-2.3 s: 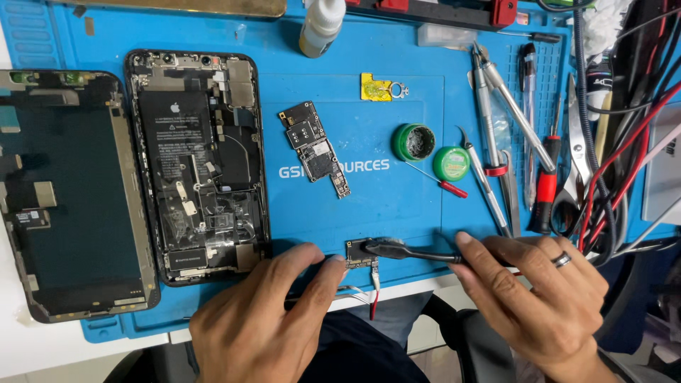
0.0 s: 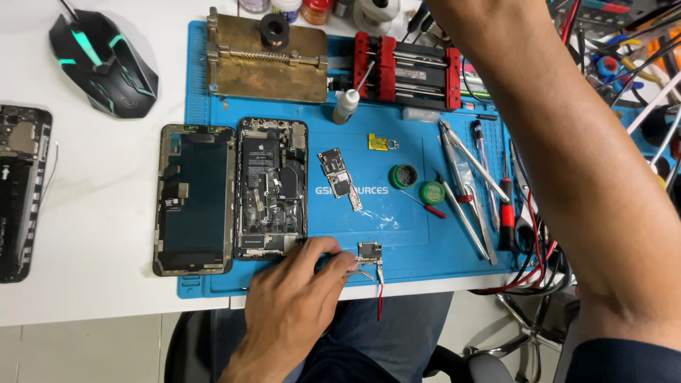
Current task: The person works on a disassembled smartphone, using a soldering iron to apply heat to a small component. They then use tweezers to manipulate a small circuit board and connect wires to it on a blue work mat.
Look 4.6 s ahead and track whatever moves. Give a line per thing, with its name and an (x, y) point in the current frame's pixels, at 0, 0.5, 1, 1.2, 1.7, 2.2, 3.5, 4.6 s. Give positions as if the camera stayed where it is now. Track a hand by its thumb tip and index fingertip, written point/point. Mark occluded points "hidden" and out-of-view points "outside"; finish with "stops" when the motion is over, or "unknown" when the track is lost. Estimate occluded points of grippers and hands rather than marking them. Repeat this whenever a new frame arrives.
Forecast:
black-handled cleaning brush: hidden hidden (446, 248) (438, 246) (490, 230) (532, 209) stops
curved metal tweezers: (353, 273) (355, 272) (356, 270) (355, 269) (355, 271) (380, 364) (380, 256) (379, 258)
left hand: (350, 266)/(349, 261) (351, 265)/(351, 262) (350, 256)/(354, 257) (350, 259)/(357, 254) (352, 259)/(356, 254) (404, 331)/(412, 315) (345, 261)/(350, 247) (349, 259)/(352, 244)

